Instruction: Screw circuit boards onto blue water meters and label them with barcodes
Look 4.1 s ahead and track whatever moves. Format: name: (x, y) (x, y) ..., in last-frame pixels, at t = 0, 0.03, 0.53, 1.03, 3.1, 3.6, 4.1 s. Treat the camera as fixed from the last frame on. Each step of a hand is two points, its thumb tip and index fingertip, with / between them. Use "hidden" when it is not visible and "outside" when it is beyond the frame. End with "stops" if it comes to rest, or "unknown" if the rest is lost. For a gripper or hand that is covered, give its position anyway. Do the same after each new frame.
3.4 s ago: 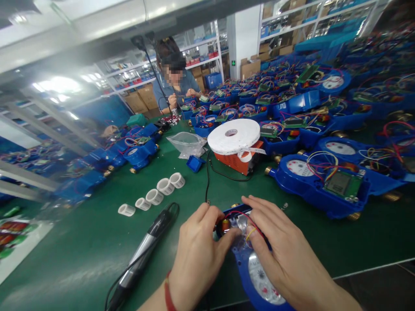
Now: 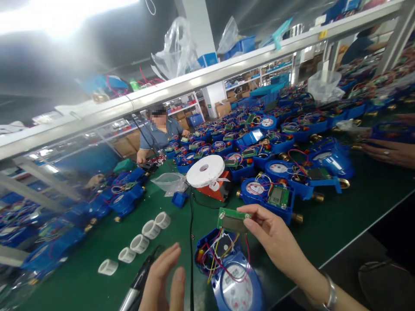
green circuit board with display: (233, 220) (229, 221) (214, 222) (218, 224) (224, 238) (223, 241) (229, 242)
small blue plastic cover: (179, 200) (179, 200) (179, 200) (172, 200) (224, 220) stops
left hand: (178, 258)/(177, 245) (178, 258)/(177, 245) (173, 202)/(174, 197) (175, 203)/(163, 195) unknown
right hand: (241, 218)/(236, 213) (238, 217)/(232, 212) (222, 212)/(220, 204) (229, 213)/(223, 207) (234, 230)/(232, 244) (229, 231)/(226, 236) (233, 244)/(236, 221)

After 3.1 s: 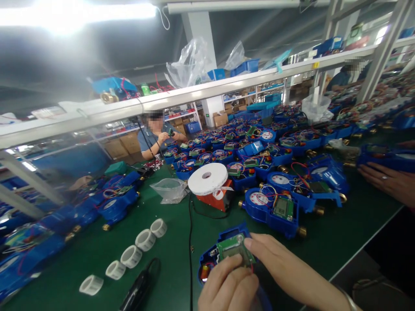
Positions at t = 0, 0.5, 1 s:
right hand: (245, 242)/(242, 257) (241, 243)/(234, 249) (243, 258)/(243, 233)

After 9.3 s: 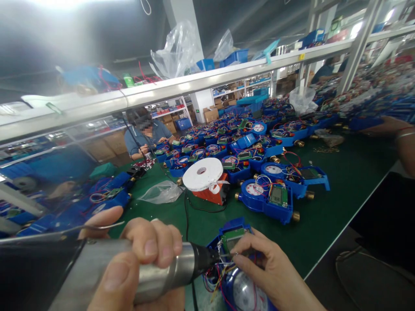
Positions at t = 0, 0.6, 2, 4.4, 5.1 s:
silver and black electric screwdriver: (107, 272) (129, 280) (41, 281) (91, 287) (91, 290)
left hand: (123, 258)/(112, 219) (162, 284)/(127, 235) (99, 227)/(65, 223) (90, 273)/(95, 224) (105, 274)/(99, 229)
right hand: (233, 256)/(233, 261) (241, 239)/(231, 229) (243, 237)/(234, 239) (241, 244)/(239, 259) (242, 251)/(235, 254)

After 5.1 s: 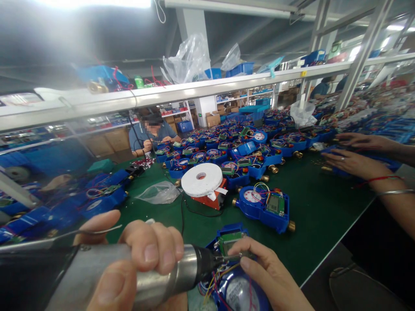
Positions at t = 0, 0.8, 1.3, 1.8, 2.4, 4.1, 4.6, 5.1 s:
silver and black electric screwdriver: (104, 275) (124, 273) (128, 257) (138, 227) (143, 212) hidden hidden (125, 269)
left hand: (119, 261)/(110, 220) (187, 229)/(154, 213) (187, 219)/(159, 204) unknown
right hand: (238, 255)/(231, 259) (239, 241)/(230, 241) (245, 240)/(241, 254) (246, 243)/(237, 245) (240, 250)/(233, 244) (234, 258)/(229, 255) (236, 259)/(237, 267) (231, 264)/(234, 266)

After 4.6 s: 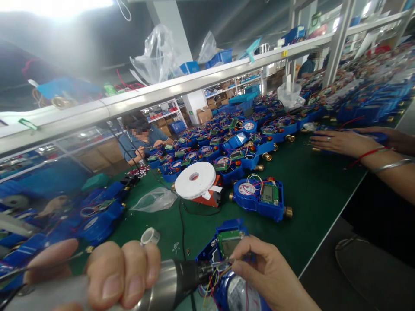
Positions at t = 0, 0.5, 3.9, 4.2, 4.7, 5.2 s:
blue water meter: (233, 275) (233, 275) (241, 280) (247, 277) (244, 266) (240, 260)
silver and black electric screwdriver: hidden (108, 295) outside outside outside hidden
right hand: (228, 261)/(232, 267) (225, 266)/(229, 267) (248, 241)/(236, 211) (248, 242)/(235, 211) (252, 246)/(230, 210) (259, 250)/(228, 209)

